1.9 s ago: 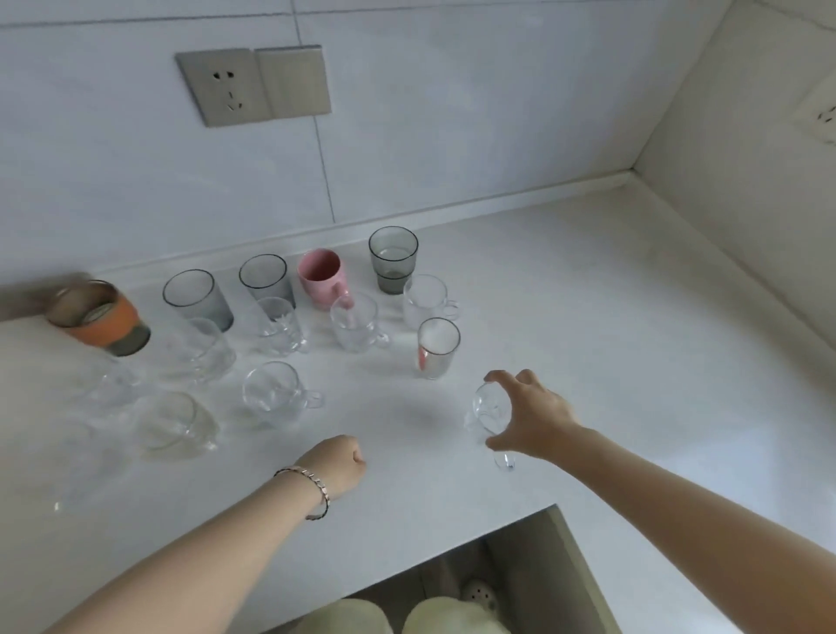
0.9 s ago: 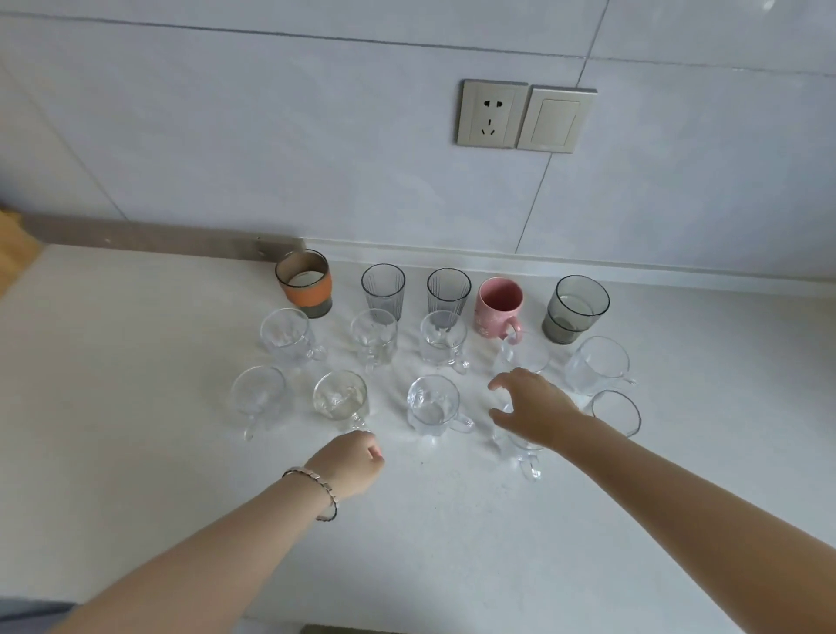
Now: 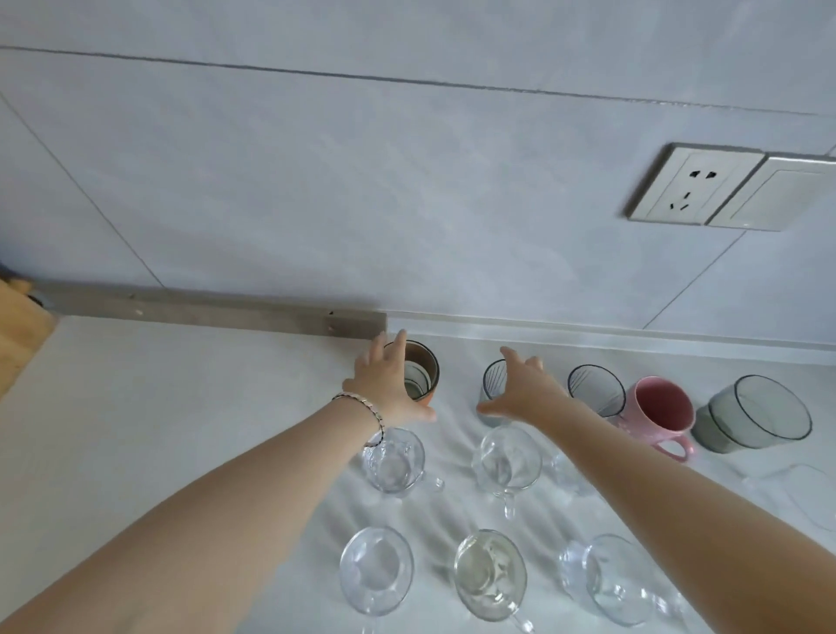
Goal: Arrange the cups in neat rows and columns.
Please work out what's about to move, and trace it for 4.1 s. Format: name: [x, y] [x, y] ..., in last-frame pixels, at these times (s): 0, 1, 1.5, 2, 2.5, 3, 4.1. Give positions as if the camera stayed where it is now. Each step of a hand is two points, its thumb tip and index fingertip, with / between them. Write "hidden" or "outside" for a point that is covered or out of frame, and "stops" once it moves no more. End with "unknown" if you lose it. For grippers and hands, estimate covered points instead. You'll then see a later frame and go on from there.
ribbed gray tumbler: [500, 390] [485, 368] stops
ribbed gray tumbler: [594, 393] [594, 393] [600, 394] [572, 367] [568, 373] [574, 371] [563, 375]
pink mug: [656, 412] [656, 412] [649, 408] [617, 374] [629, 380] [637, 384] [637, 384]
smoky green tumbler: [751, 414] [751, 414] [751, 414] [751, 414] [751, 414] [751, 414] [741, 390]
left hand: [433, 414]/[404, 328] [477, 366]/[434, 299] [592, 417]/[622, 373] [577, 385]/[583, 338] [572, 394]/[585, 340] [598, 384]/[602, 340] [565, 426]/[563, 419]
right hand: [479, 408]/[503, 349] [537, 381]/[545, 336] [630, 424]/[650, 367] [615, 404]/[604, 337] [629, 409]/[619, 348] [674, 397]/[678, 328] [700, 409]/[730, 358]

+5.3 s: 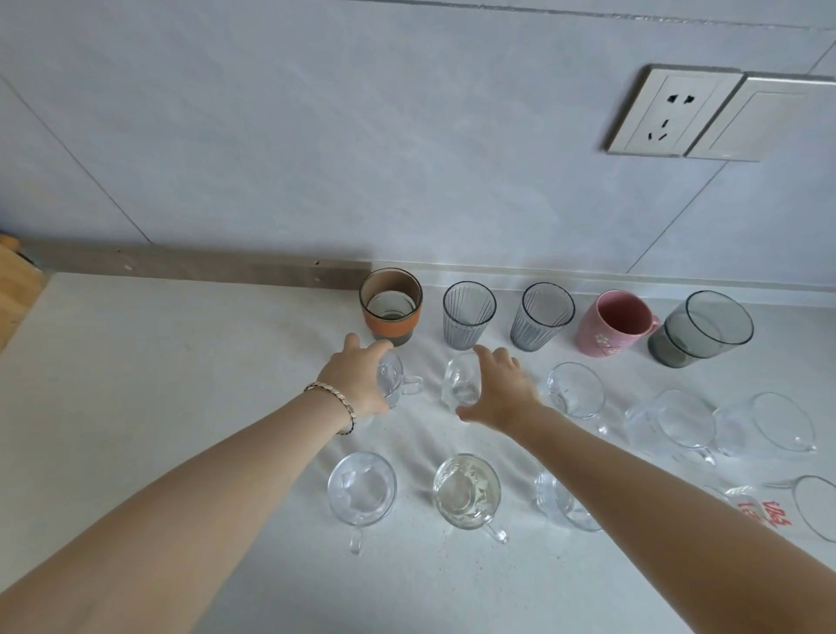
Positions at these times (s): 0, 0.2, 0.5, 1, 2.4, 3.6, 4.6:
clear glass mug: [572, 393] [572, 393] [572, 393] [569, 393] [549, 382] stops
clear glass mug: [671, 422] [671, 422] [671, 422] [671, 422] [671, 422] [640, 385] [632, 390]
clear glass mug: [764, 426] [764, 426] [764, 426] [764, 426] [772, 426] [718, 394] [715, 394]
left hand: [387, 406]/[390, 350] [382, 400]/[389, 342] [383, 399]/[389, 340] [434, 374]/[435, 360] [644, 428]/[648, 383] [665, 412]/[647, 356] [560, 358]/[551, 344]
right hand: [457, 410]/[474, 344] [449, 403]/[471, 343] [443, 403]/[474, 342] [552, 416]/[601, 358] [764, 433]/[757, 375] [719, 422]/[724, 357] [609, 335]/[622, 295]

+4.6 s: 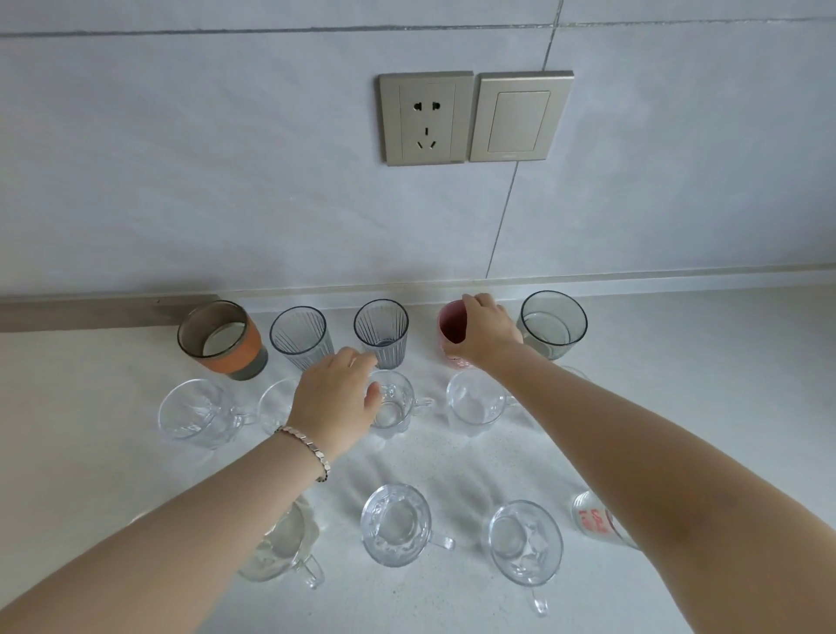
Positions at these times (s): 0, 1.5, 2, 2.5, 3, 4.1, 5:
yellowish glass mug: [276, 541] [265, 499] stops
clear glass mug: [396, 524] [396, 524] [396, 524] [396, 524] [396, 524] [388, 487] [394, 492]
clear glass mug: [522, 541] [522, 541] [522, 541] [522, 541] [522, 541] [489, 486] [491, 495]
left hand: [372, 380]/[372, 365] [178, 527]/[168, 458] [151, 543]/[188, 465] [171, 532]/[199, 451] [233, 571]/[241, 483] [399, 511]/[397, 434] [421, 519]/[408, 441]
right hand: [446, 347]/[463, 302] [246, 544]/[265, 447] [239, 532]/[274, 446] [240, 535]/[277, 448] [363, 545]/[374, 489] [469, 517]/[492, 431] [481, 518]/[513, 428]

